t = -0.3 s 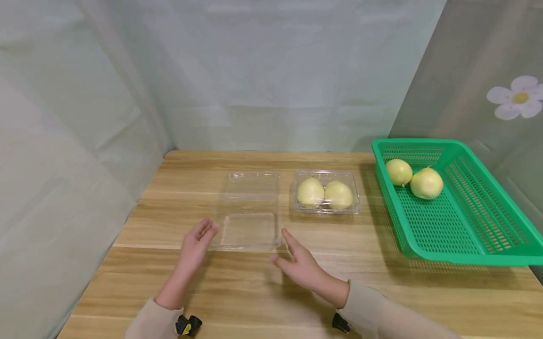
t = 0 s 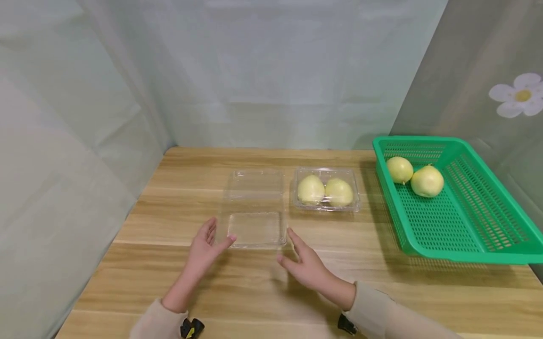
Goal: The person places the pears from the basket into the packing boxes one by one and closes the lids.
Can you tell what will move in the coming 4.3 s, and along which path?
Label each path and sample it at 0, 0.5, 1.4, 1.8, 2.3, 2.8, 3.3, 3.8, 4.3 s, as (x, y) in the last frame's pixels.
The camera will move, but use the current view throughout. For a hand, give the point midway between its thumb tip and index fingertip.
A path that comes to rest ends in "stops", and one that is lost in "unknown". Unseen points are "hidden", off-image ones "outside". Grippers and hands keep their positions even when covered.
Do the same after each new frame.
right hand: (274, 242) (276, 246) (275, 248) (275, 248) (283, 244) (298, 231) (305, 223) (317, 222) (329, 211)

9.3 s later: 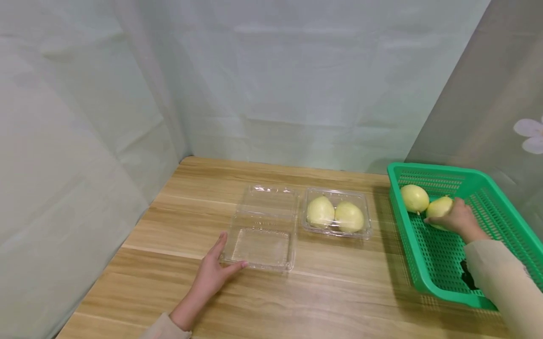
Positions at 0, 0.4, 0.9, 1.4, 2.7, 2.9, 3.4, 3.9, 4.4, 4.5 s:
large yellow pear: (441, 213) (441, 213) (441, 214) (441, 216) (443, 214) (444, 212) (447, 206) (447, 201) (442, 192) (438, 191)
right hand: (436, 211) (436, 212) (436, 216) (436, 219) (437, 217) (438, 215) (441, 208) (440, 202) (433, 192) (430, 190)

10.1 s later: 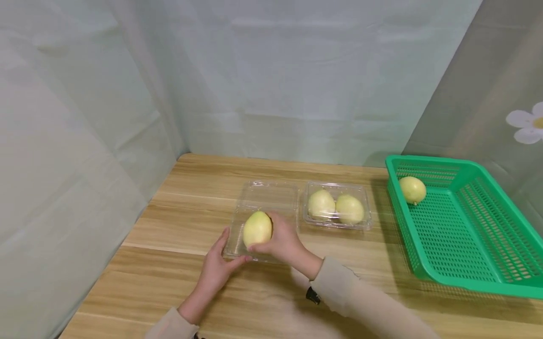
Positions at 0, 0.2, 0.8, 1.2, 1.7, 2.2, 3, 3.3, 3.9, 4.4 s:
large yellow pear: (258, 231) (256, 231) (250, 235) stops
right hand: (245, 232) (243, 233) (237, 237) (235, 239) (235, 238) (234, 237) (236, 236) (236, 236) (234, 235) (240, 228)

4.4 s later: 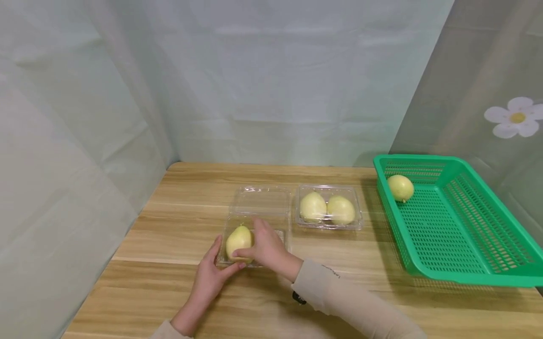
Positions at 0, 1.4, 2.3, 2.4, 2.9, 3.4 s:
right hand: (232, 235) (262, 205) (292, 183) (296, 181) (317, 171) (343, 162)

